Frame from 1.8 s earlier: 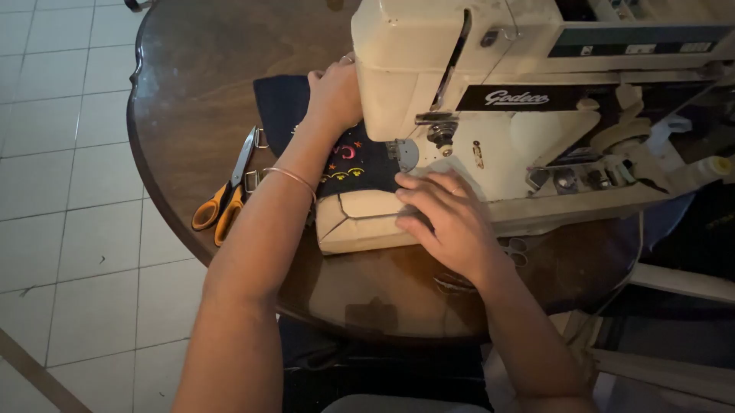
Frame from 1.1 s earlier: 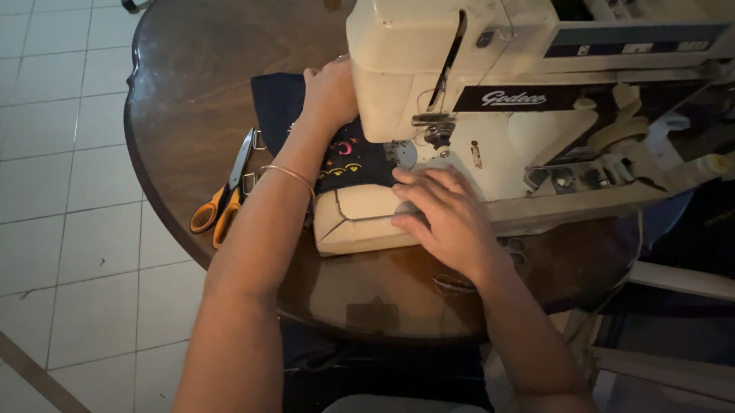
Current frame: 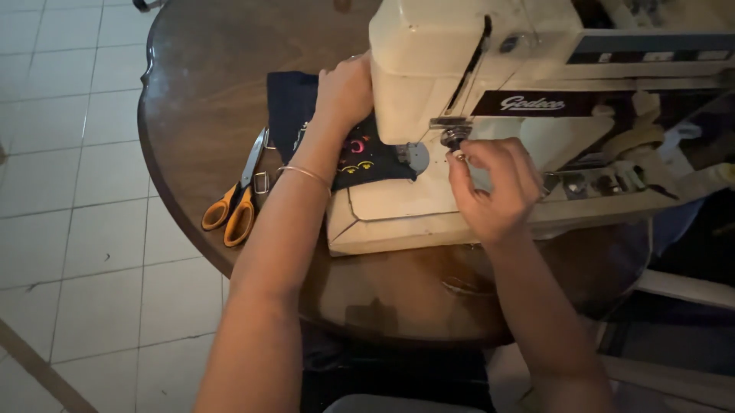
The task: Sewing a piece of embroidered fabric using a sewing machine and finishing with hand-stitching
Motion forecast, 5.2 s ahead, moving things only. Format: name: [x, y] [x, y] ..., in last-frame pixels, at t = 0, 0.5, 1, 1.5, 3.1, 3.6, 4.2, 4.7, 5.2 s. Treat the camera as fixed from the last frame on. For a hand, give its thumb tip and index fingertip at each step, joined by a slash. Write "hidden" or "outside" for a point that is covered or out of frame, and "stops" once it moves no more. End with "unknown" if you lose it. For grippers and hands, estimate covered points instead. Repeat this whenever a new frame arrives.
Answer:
dark navy embroidered fabric: [345, 132] [346, 132] [344, 133] [342, 129] [313, 128] stops
left hand: [375, 73]/[376, 71] [377, 74]/[375, 72] [378, 73]/[376, 68] [373, 73]/[368, 73] [388, 118]/[400, 100] [388, 123]/[395, 104] [392, 116]/[400, 99] [391, 116]/[395, 102] [392, 113]/[393, 96]
right hand: [459, 145]/[468, 146] [453, 145]/[470, 147] [443, 184]/[412, 174] [436, 189]/[412, 177] unknown

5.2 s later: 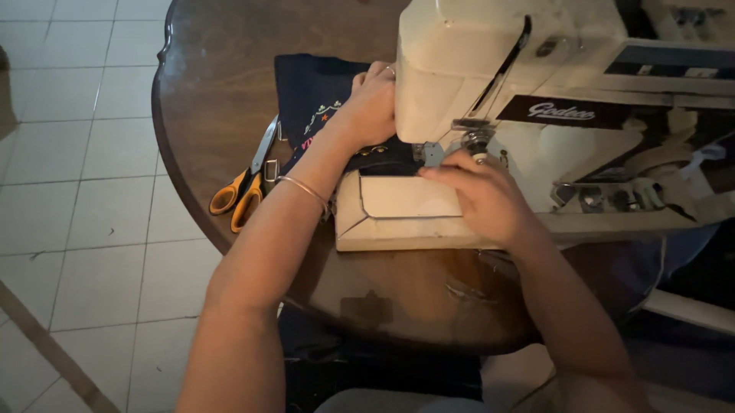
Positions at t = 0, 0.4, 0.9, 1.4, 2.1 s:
right hand: [463, 176]/[424, 170] [457, 176]/[424, 167] [489, 196]/[475, 180] outside [474, 184]/[455, 172]

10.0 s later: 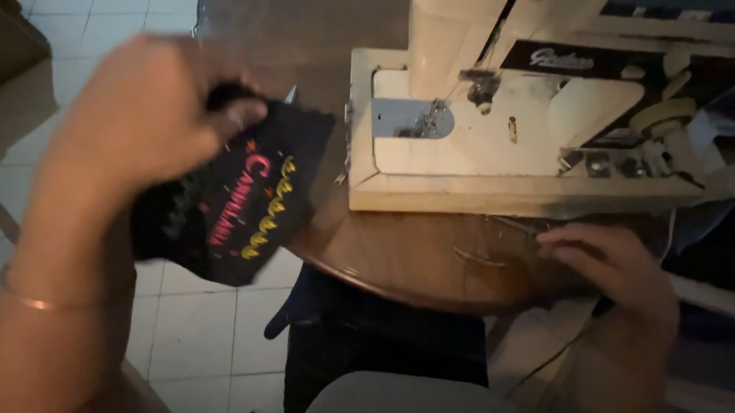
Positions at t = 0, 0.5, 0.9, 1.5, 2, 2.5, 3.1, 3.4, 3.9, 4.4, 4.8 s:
dark navy embroidered fabric: [230, 189] [319, 293] [327, 285] [311, 304] [300, 311] [313, 301] [290, 301] [281, 304] [295, 298] [299, 295] [292, 316]
left hand: [254, 109]/[252, 98] [319, 273]/[312, 266] [334, 348]/[336, 334] [301, 390]/[313, 383] [290, 411]/[298, 405] [223, 383]/[223, 388] [175, 357]/[188, 378] [169, 367]/[181, 382] [182, 356]/[194, 377] [191, 356]/[200, 376] [167, 374]/[172, 380]
right hand: [554, 251]/[537, 241] [380, 263]/[357, 248] [383, 240]/[374, 236] [372, 245]/[370, 237] [355, 237]/[362, 232] [367, 222]/[386, 209] [350, 241]/[341, 228] [429, 224]/[359, 214] [406, 237]/[408, 236] [391, 237]/[387, 235] [370, 199]/[375, 199]

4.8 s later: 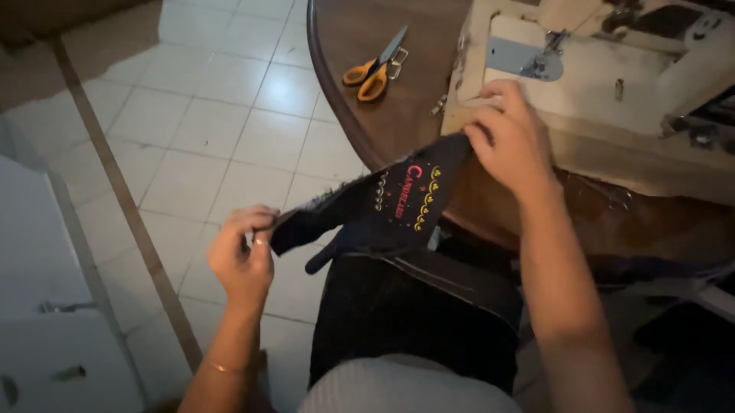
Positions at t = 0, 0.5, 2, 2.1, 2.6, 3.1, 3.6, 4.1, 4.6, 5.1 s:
dark navy embroidered fabric: [379, 204] [347, 209] [395, 198] [391, 207] [382, 227] [363, 240] [372, 238] [392, 228] [405, 222] [411, 217]
left hand: [269, 214]/[271, 222] [239, 177]/[240, 181] [399, 186]/[386, 174] [387, 197]/[386, 169] [391, 204]/[390, 187] [376, 232]/[366, 210] [391, 226]/[386, 202] [383, 179]/[375, 157] [310, 152]/[314, 164] [342, 152]/[352, 153]
right hand: [470, 122]/[474, 123] [487, 127]/[486, 125] [452, 178]/[417, 169] [448, 168]/[427, 161] [421, 145]/[463, 162] [409, 191]/[418, 175] [517, 119]/[527, 94] [422, 195]/[416, 159] [523, 205]/[517, 209] [519, 257]/[512, 239]

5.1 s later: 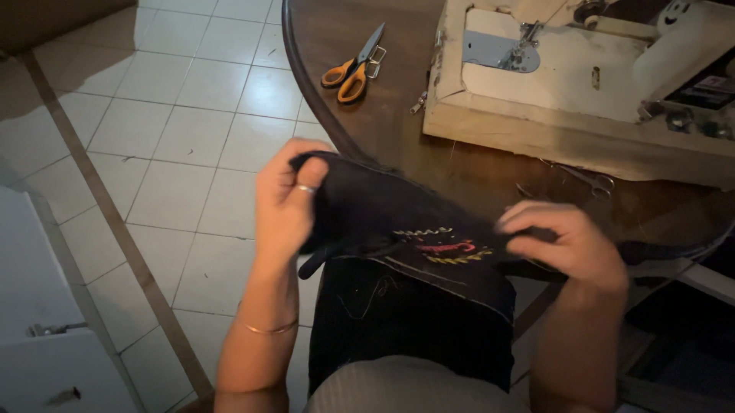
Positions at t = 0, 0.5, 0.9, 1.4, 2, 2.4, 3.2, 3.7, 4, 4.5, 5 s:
dark navy embroidered fabric: [396, 218] [376, 213] [394, 238] [399, 250] [399, 240] [388, 232] [399, 243] [400, 250] [404, 254] [419, 269] [416, 253]
left hand: [321, 158]/[332, 158] [385, 140]/[396, 144] [404, 153]/[410, 152] [402, 160]/[415, 164] [421, 164]/[432, 166] [386, 143]/[400, 151] [418, 159]/[428, 163] [431, 169]/[440, 175] [448, 192]/[448, 190] [453, 203]/[444, 205] [435, 173]/[430, 153]
right hand: [507, 251]/[499, 234] [427, 203]/[423, 179] [410, 197]/[417, 198] [426, 214]/[429, 211] [459, 225]/[447, 217] [482, 231]/[480, 229] [438, 213]/[433, 213] [464, 200]/[460, 201] [476, 192]/[476, 190] [494, 169]/[486, 167] [501, 171]/[502, 155]

